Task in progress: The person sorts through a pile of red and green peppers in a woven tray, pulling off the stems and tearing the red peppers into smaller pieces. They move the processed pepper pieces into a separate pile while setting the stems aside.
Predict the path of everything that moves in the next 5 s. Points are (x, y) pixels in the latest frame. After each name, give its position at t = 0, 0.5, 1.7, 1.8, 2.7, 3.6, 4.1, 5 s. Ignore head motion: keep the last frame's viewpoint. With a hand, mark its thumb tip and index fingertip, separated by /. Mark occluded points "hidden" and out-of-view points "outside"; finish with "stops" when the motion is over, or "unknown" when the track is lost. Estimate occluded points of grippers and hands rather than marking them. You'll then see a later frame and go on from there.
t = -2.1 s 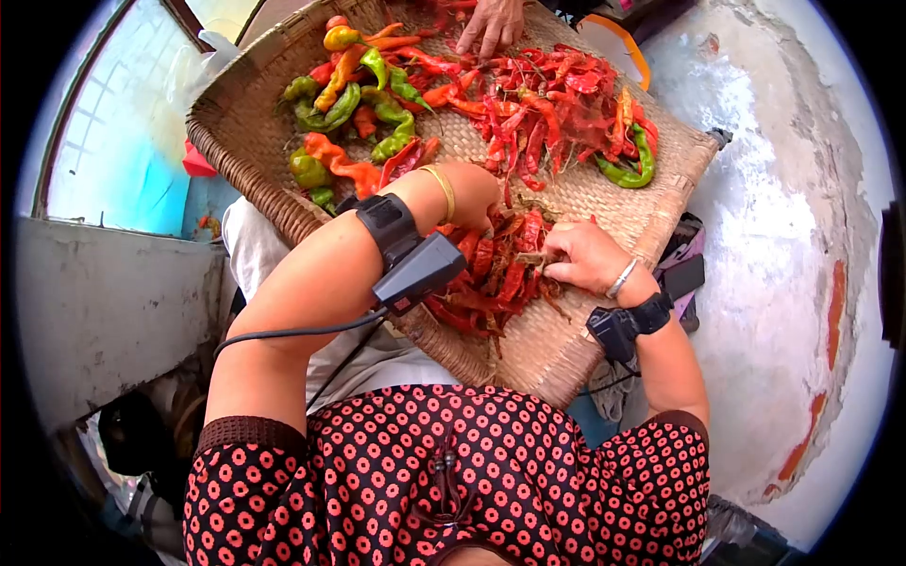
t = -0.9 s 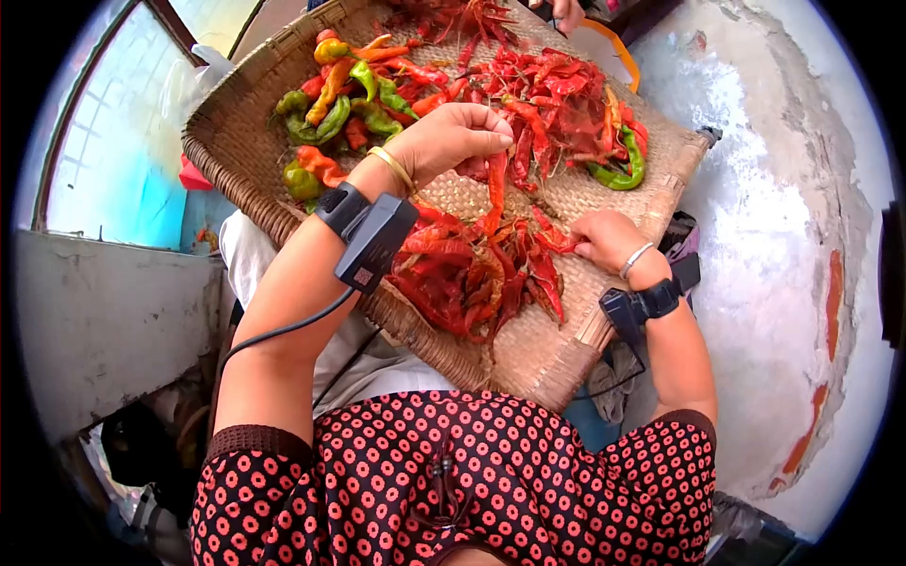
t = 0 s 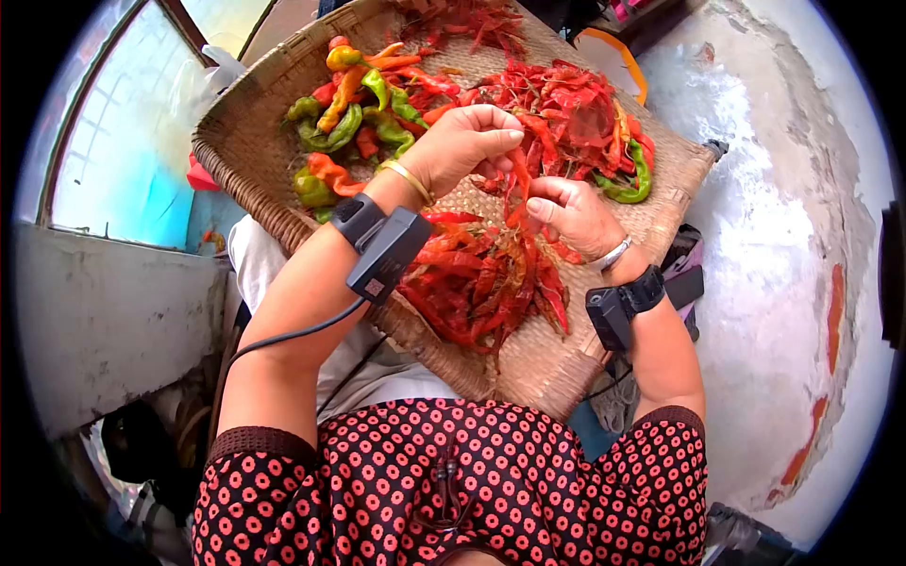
slender red chili: (521, 175) (584, 149) hidden hidden hidden hidden hidden hidden
red chili with orange end: hidden hidden (532, 185) (541, 181) (555, 141) (561, 128) stops
left hand: (518, 129)/(518, 130) (511, 194)/(514, 191) (503, 207)/(499, 203) (512, 199)/(508, 195) (532, 147)/(528, 143) (499, 200)/(514, 202) (520, 102)/(518, 71) (510, 219)/(513, 218)
right hand: (527, 198)/(519, 188) (580, 173)/(573, 184) (550, 208)/(562, 208) (569, 204)/(580, 208) (563, 212)/(571, 203) (568, 230)/(571, 225) (572, 221)/(578, 219) (577, 208)/(585, 206)

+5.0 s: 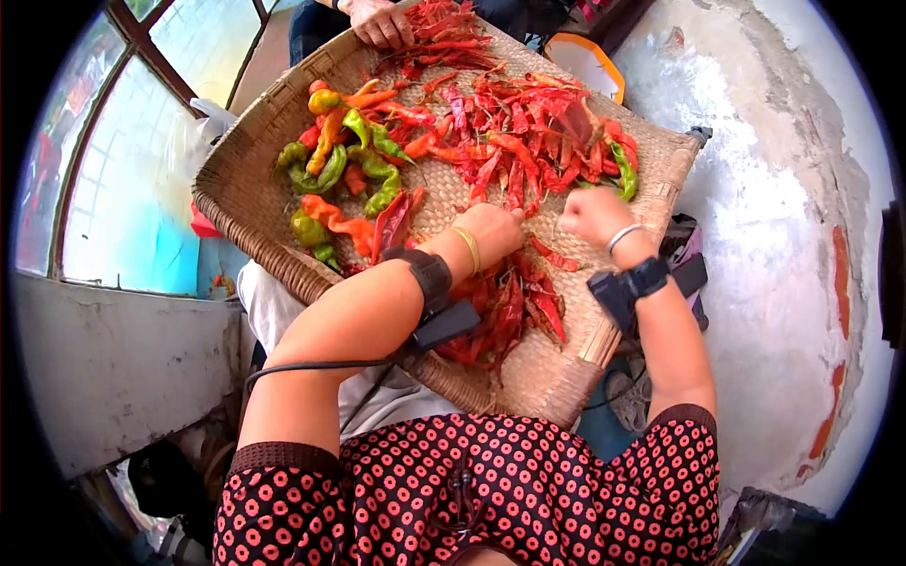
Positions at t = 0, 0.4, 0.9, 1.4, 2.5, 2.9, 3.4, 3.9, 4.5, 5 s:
bunch of dried red chilies: (504, 308) (504, 308) (504, 308) (504, 308) (496, 318) (462, 290) (476, 290) stops
left hand: (499, 237)/(502, 236) (505, 222)/(511, 213) (497, 170)/(498, 150) (491, 228)/(486, 222) (480, 315)/(489, 283) (446, 251)/(457, 241) (488, 230)/(478, 223) (498, 214)/(499, 205) (486, 228)/(488, 209) (468, 214)/(461, 204)
right hand: (562, 217)/(571, 214) (548, 270)/(558, 256) (562, 249)/(568, 243) (554, 187)/(556, 174) (531, 305)/(533, 276) (487, 248)/(482, 230) (525, 225)/(521, 214) (535, 232)/(526, 221) (560, 186)/(555, 183) (510, 229)/(512, 213)

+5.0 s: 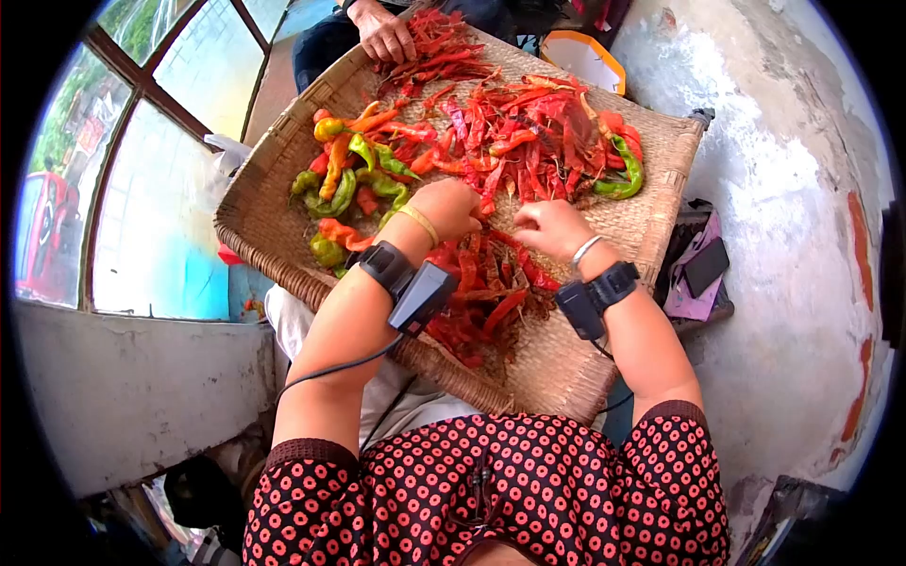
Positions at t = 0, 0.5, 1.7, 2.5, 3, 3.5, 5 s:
left hand: (475, 222)/(468, 214) (474, 231)/(459, 219) (477, 193)/(469, 187) (514, 217)/(513, 199) (500, 200)/(491, 196) (516, 199)/(514, 205) (521, 209)/(499, 228)
right hand: (517, 233)/(518, 217) (537, 213)/(541, 208) (584, 150)/(576, 144) (524, 215)/(521, 197) (566, 182)/(560, 182) (539, 187)/(535, 187) (624, 141)/(607, 139)

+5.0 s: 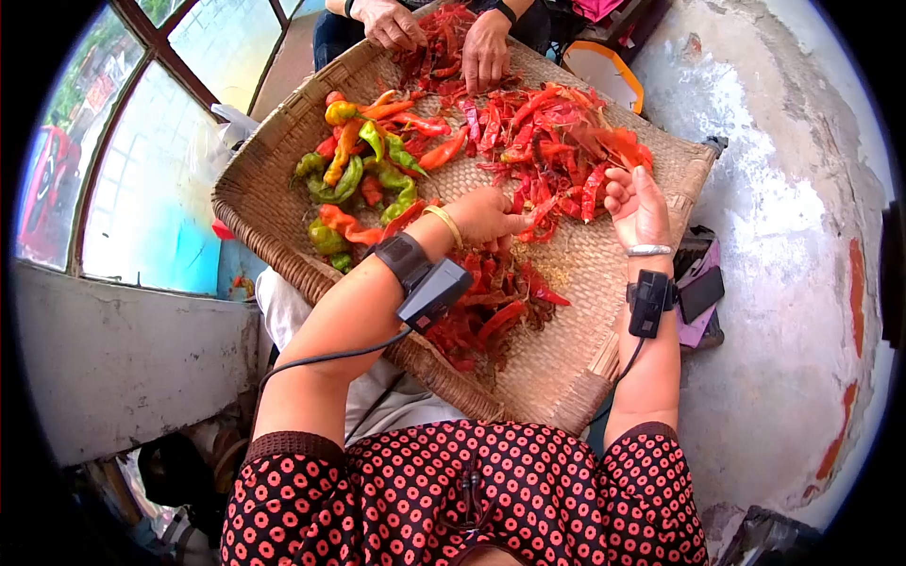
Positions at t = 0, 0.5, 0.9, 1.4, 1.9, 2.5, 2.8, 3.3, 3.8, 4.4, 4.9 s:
long orange-red pepper: (443, 151) (443, 151) (457, 154) (472, 158) (506, 183) (549, 182) (552, 180) (632, 126) (617, 147) stops
curved light green pepper: (375, 137) (375, 137) (375, 137) (375, 137) (375, 137) (375, 137) (375, 137) (375, 137) (451, 160) (553, 201) (566, 208)
long yellow-orange pepper: (341, 153) (341, 153) (341, 153) (341, 153) (341, 153) (341, 153) (341, 153) (341, 153) (341, 153) (414, 167) hidden
left hand: (531, 218)/(506, 234) (544, 241)/(525, 246) (473, 169)/(465, 152) (448, 167)/(451, 153) (475, 185)/(482, 178) (532, 184)/(535, 149) (469, 152)/(464, 142) (452, 164)/(456, 143) (440, 149)/(445, 142) (535, 213)/(541, 183) (462, 181)/(459, 162)
right hand: (642, 163)/(625, 158) (538, 218)/(539, 224) (568, 192)/(565, 190) (541, 217)/(532, 206) (549, 199)/(552, 181) (554, 180)/(542, 175) (606, 182)/(591, 174) (664, 166)/(650, 146) (615, 181)/(623, 168) (509, 214)/(514, 184) (587, 189)/(570, 186)

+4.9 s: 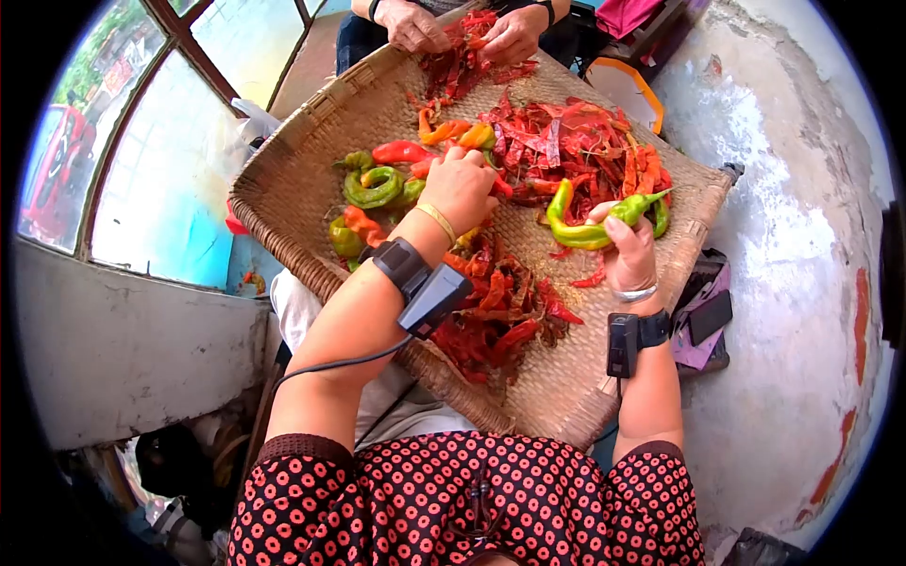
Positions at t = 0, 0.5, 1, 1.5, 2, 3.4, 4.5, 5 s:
curved light green pepper: (592, 232) (644, 182) stops
long curved red pepper: hidden hidden hidden (526, 157) (535, 185) (660, 175) stops
long yellow-orange pepper: hidden hidden hidden hidden (491, 236) (545, 225) (665, 229) (665, 229)
orange pepper with yellow-green top: (469, 134) (469, 134) (469, 134) hidden hidden hidden (487, 166) (510, 165)
left hand: (488, 195)/(485, 176) (494, 181)/(501, 172) (501, 196)/(503, 188) (535, 171)/(530, 151) (491, 122)/(509, 125) (492, 189)/(492, 173) (470, 198)/(465, 166) (431, 170)/(425, 153)
right hand: (613, 214)/(596, 209) (617, 210)/(611, 201) (561, 273)/(572, 263) (603, 276)/(601, 266) (614, 221)/(617, 217) (564, 250)/(576, 239) (495, 178)/(497, 153) (522, 166)/(528, 154)

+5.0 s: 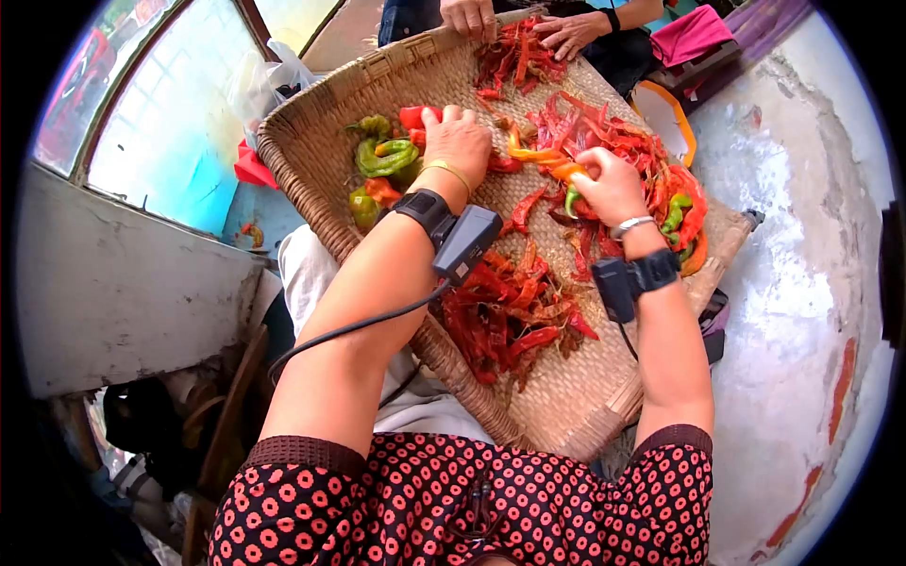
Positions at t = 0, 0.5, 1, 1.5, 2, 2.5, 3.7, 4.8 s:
orange pepper with yellow-green top: (561, 167) (727, 191) (709, 241) stops
wrinkled red pepper: hidden (460, 152) (460, 152) (460, 152) (472, 155) (581, 153) hidden hidden
olive green pepper: hidden hidden hidden hidden hidden (433, 171) (433, 171) (409, 96)
left hand: (477, 153)/(474, 135) (536, 210)/(524, 197) (530, 200)/(525, 197) (581, 208)/(572, 211) (487, 161)/(487, 155) (570, 162)/(562, 151) (515, 173)/(518, 168) (385, 63)/(358, 64)
right hand: (574, 171)/(580, 160) (738, 207)/(744, 196) (662, 248)/(668, 239) (572, 226)/(566, 231) (579, 205)/(566, 199) (581, 213)/(575, 201) (614, 210)/(614, 200) (585, 222)/(583, 214)

